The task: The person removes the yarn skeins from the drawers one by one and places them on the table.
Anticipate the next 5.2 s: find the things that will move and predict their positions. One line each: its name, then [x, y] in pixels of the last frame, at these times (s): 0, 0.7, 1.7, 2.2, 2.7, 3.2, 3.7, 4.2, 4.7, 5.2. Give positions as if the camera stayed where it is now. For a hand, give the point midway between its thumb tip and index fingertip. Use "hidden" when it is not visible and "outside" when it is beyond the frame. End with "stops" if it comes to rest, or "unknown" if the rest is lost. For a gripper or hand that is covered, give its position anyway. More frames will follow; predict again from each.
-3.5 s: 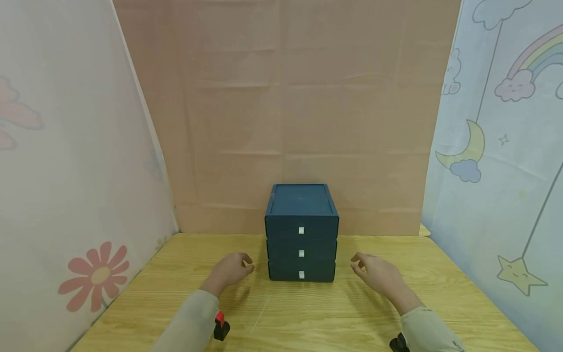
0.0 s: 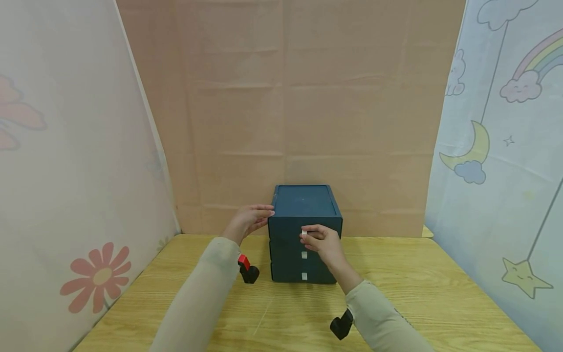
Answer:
dark blue drawer with white handle: [304, 230] [305, 230] [306, 242] [306, 251] [307, 256] stops
right hand: [306, 234] [306, 236] [306, 252] [306, 262] [307, 270] [307, 274] [307, 275] [307, 275] [308, 279] [320, 211]

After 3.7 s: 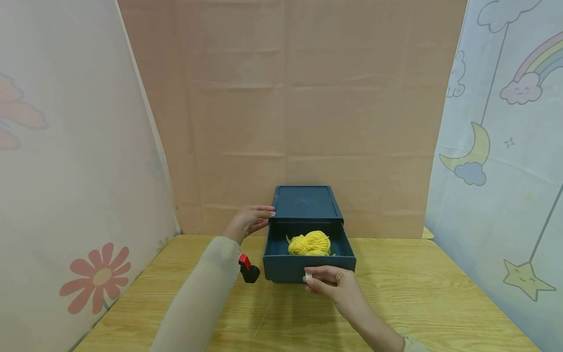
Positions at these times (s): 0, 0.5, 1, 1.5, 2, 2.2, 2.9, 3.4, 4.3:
thick yellow yarn skein: [310, 244] [310, 244] [310, 244] [310, 244] [310, 244] [310, 244] [302, 243] [303, 242] [312, 194]
right hand: [309, 278] [310, 278] [311, 282] [323, 214] [310, 221] [307, 225] [308, 243] [310, 240] [336, 192]

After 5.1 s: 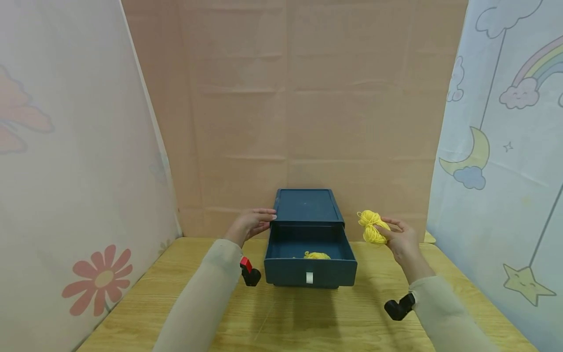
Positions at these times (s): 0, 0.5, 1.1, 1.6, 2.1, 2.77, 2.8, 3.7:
thick yellow yarn skein: [373, 227] [370, 258] [371, 276] [372, 279] [372, 279] [376, 284] stops
right hand: [382, 223] [378, 255] [381, 273] [383, 279] [383, 278] [384, 275] [384, 275] [388, 226]

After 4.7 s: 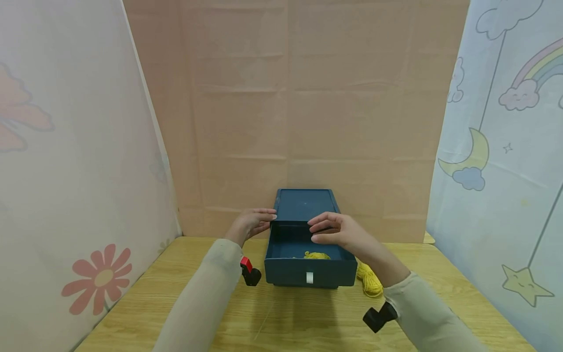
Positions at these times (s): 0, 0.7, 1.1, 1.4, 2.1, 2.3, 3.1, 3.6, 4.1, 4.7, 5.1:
thin frizzy yellow yarn skein: [317, 256] [317, 256] [314, 256] [313, 255] [321, 220] [333, 206] [385, 226] [391, 255] [391, 279] stops
right hand: [316, 233] [310, 256] [314, 261] [314, 261] [325, 217] [340, 203] [399, 225] [405, 255] [402, 276] stops

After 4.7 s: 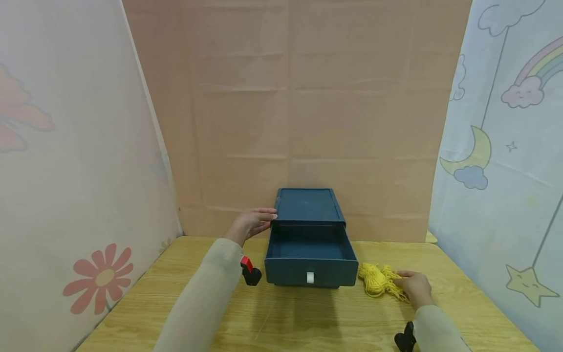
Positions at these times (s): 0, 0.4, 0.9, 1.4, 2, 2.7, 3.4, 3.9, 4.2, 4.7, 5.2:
dark blue drawer with white handle: [311, 264] [311, 264] [311, 264] [311, 264] [311, 264] [311, 264] [311, 264] [311, 264] [312, 267] [312, 264] [310, 251]
right hand: [404, 281] [403, 279] [399, 276] [403, 273] [402, 248] [377, 231] [326, 279] [315, 289] [314, 288] [313, 284] [312, 264]

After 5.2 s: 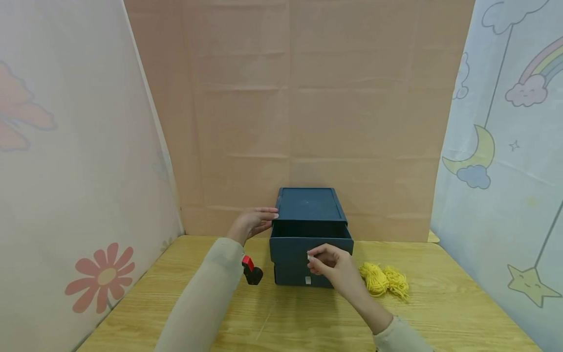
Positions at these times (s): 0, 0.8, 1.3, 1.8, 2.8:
dark blue drawer with white handle: [311, 248] [309, 233] stops
dark blue drawer with white handle: [299, 266] [299, 266] [299, 266] [299, 266] [308, 256]
right hand: [312, 262] [311, 242] [311, 241] [315, 262] [310, 262]

